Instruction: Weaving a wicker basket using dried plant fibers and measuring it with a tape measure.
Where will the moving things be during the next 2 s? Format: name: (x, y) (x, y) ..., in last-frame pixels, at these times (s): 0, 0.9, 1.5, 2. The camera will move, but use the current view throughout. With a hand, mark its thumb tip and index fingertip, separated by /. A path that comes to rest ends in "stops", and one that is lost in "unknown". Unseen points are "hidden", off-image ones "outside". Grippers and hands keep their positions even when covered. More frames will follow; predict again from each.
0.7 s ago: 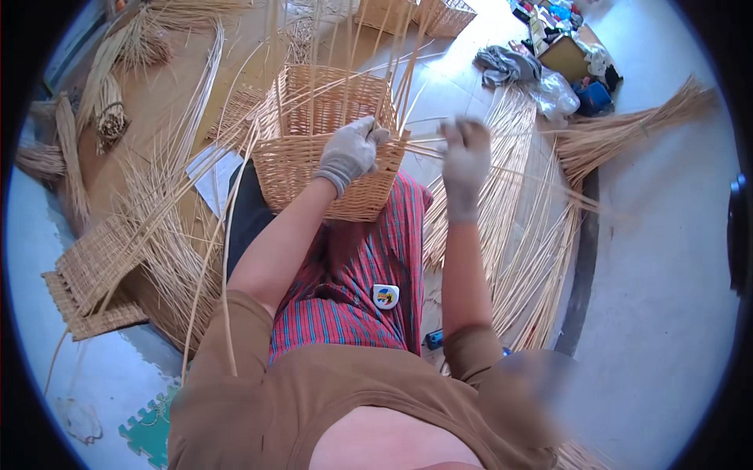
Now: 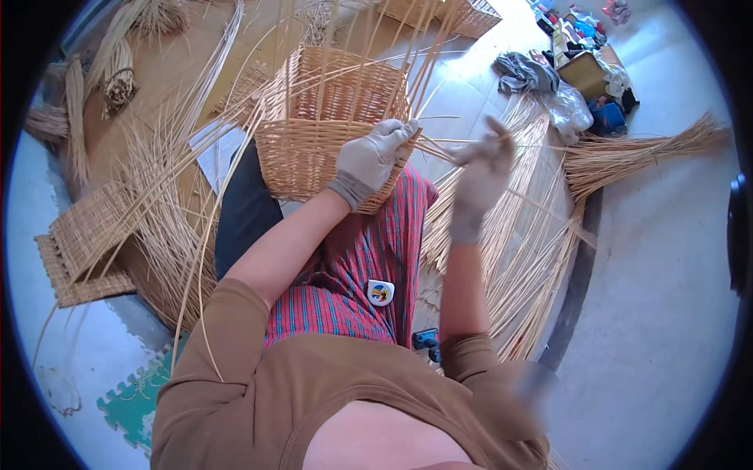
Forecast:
left hand: (401, 149)/(417, 128) (312, 137)/(307, 129) (279, 155)/(257, 121) (278, 148)/(259, 126)
right hand: (465, 140)/(465, 124) (416, 109)/(430, 111) (288, 54)/(349, 75) (286, 67)/(306, 46)

